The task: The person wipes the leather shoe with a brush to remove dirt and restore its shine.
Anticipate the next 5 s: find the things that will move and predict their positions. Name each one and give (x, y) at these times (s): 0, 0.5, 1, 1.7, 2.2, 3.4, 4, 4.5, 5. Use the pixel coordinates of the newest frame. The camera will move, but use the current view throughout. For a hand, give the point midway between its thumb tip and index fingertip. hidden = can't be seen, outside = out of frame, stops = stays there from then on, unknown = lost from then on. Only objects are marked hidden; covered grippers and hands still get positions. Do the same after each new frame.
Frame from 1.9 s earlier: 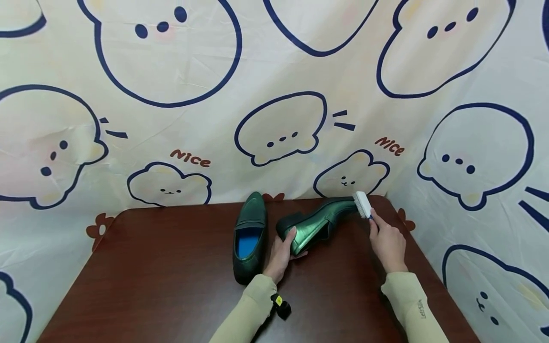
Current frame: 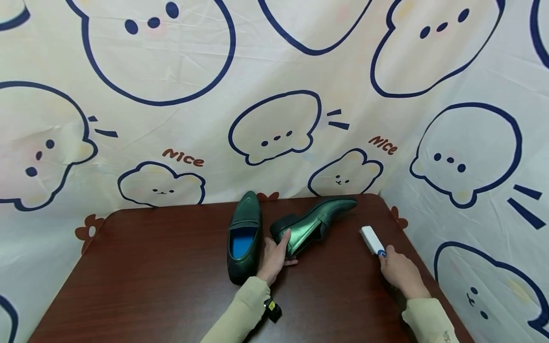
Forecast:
green leather loafer: (312, 223) (312, 224) (313, 224) (317, 216) (337, 224) (348, 225) (354, 228) (349, 229) (349, 229)
left hand: (272, 233) (278, 236) (293, 236) (293, 230) (310, 230) (342, 232) (348, 238) (326, 233) (248, 246)

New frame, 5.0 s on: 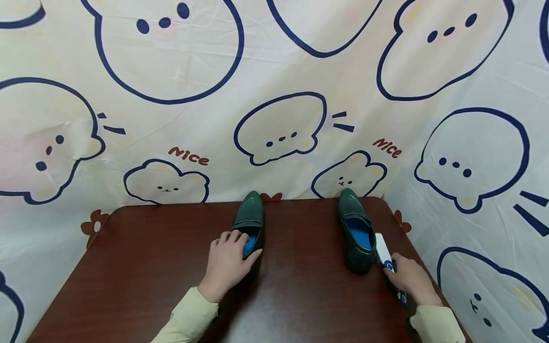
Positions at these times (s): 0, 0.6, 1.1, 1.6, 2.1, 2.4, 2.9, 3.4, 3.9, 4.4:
green leather loafer: (250, 230) (250, 229) (252, 230) (264, 235) (262, 237) (266, 235) (269, 225) (265, 221) stops
white shoe brush: (386, 258) (387, 246) (378, 213) (322, 211) (312, 215) (306, 210) (300, 209) (285, 209) (246, 224) (237, 230)
left hand: (251, 245) (244, 259) (232, 251) (233, 254) (231, 251) (231, 234) (234, 216) (237, 219) (234, 223) (234, 227)
right hand: (383, 268) (389, 257) (376, 223) (322, 222) (313, 226) (306, 220) (300, 219) (286, 219) (249, 234) (237, 237)

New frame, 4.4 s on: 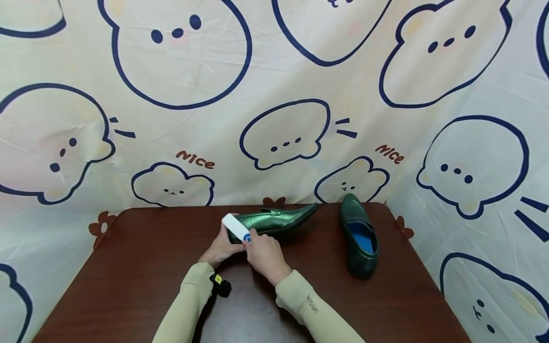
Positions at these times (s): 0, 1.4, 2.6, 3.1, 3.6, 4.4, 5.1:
white shoe brush: (241, 232) (233, 237) (241, 231) (270, 221) (246, 230) (264, 221) (284, 220)
right hand: (242, 239) (235, 246) (243, 241) (269, 233) (248, 240) (263, 233) (284, 232)

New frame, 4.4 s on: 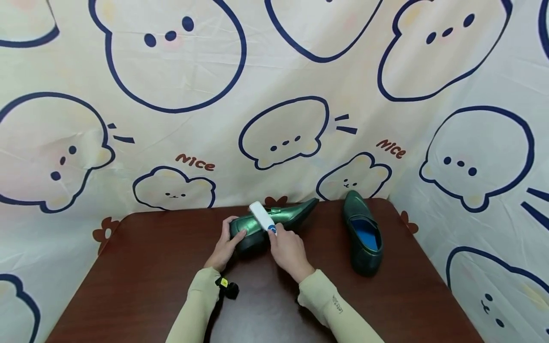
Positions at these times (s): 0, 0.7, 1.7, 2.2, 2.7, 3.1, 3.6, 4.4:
white shoe brush: (266, 221) (286, 219) (286, 218) (272, 223) (278, 218) (296, 208) (298, 207) (286, 220)
left hand: (236, 222) (237, 224) (236, 224) (237, 224) (236, 224) (237, 224) (241, 221) (249, 223)
right hand: (265, 233) (286, 232) (282, 227) (270, 229) (275, 226) (292, 214) (294, 213) (285, 228)

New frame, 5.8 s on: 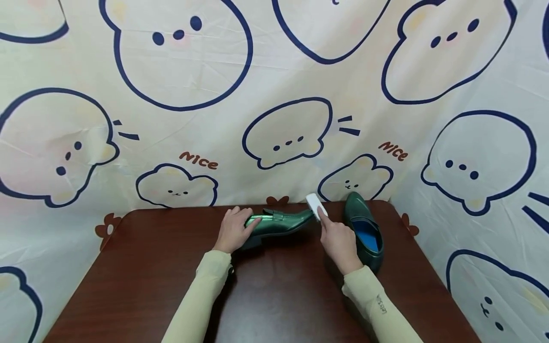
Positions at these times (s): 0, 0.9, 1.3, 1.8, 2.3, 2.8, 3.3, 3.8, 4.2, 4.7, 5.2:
white shoe brush: (318, 209) (320, 207) (294, 221) (317, 209) (306, 219) (322, 210) (327, 212) (303, 221) (327, 210) (328, 210) (313, 212)
left hand: (250, 222) (249, 221) (248, 220) (248, 223) (251, 224) (255, 225) (255, 226) (254, 226) (254, 227) (256, 232) (259, 233)
right hand: (314, 218) (316, 213) (294, 228) (315, 216) (306, 226) (319, 217) (322, 220) (305, 228) (322, 217) (325, 216) (311, 219)

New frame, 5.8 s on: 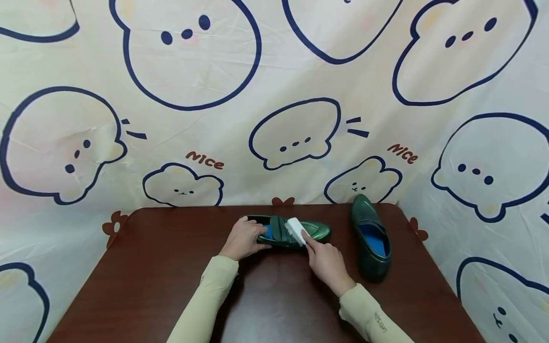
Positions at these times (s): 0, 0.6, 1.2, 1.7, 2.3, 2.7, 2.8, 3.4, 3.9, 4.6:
white shoe brush: (299, 232) (326, 226) (303, 230) (324, 222) (315, 226) (328, 222) (328, 222) (297, 225) (326, 220) (313, 221)
right hand: (301, 238) (322, 232) (304, 237) (319, 229) (313, 233) (324, 227) (325, 227) (294, 229) (321, 226) (309, 227)

